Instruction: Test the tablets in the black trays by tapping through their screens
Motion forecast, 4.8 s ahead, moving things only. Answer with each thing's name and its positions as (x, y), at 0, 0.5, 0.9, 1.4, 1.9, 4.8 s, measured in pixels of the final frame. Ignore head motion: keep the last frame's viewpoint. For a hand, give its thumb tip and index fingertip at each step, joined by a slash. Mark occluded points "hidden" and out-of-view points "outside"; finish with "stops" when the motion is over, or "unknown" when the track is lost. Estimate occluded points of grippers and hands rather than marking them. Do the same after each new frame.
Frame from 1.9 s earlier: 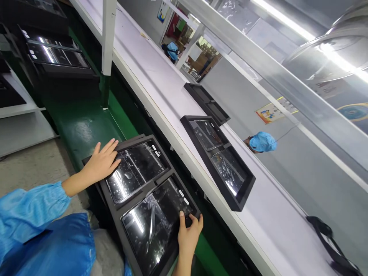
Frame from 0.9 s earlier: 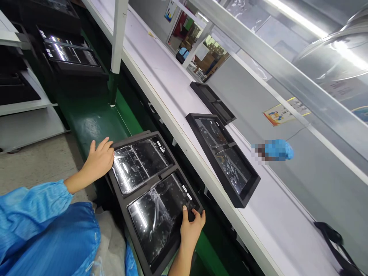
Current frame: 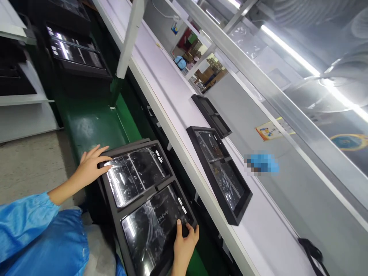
black foam tray with two tablets: (145, 199) (137, 199) (138, 199) (143, 198) (143, 196) outside
right hand: (179, 220)/(183, 222) (178, 224)/(181, 225) (178, 224)/(181, 225) (178, 238)/(183, 237) (176, 240)/(175, 234) outside

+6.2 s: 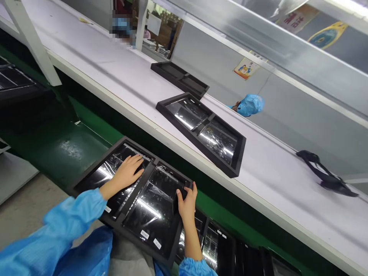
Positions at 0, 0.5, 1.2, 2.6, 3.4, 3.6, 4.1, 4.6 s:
black foam tray with two tablets: (137, 195) (130, 192) (128, 191) (129, 190) (129, 191) (130, 191) (126, 195) (193, 267)
left hand: (140, 170)/(141, 163) (147, 164)/(148, 160) stops
right hand: (179, 189)/(182, 188) (178, 192)/(180, 189) (177, 192)/(180, 189) (177, 191)/(180, 188) (178, 191)/(180, 188) (179, 191)/(185, 185) (177, 211)/(178, 203) outside/(237, 275)

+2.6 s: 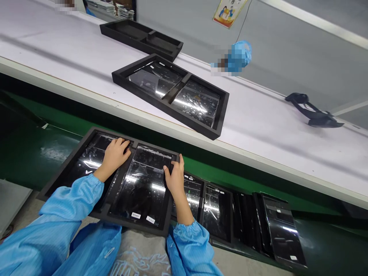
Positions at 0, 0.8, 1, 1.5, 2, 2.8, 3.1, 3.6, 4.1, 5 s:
black foam tray with two tablets: (119, 178) (119, 178) (119, 178) (116, 183) (199, 223) (211, 211) stops
right hand: (166, 166)/(169, 162) (166, 166)/(169, 162) (167, 165)/(173, 158) (169, 184)/(170, 176) (241, 221)/(237, 219) (176, 178)/(174, 171) (163, 166)/(167, 160) (156, 169)/(164, 164) (156, 169)/(164, 164) (158, 167)/(165, 161)

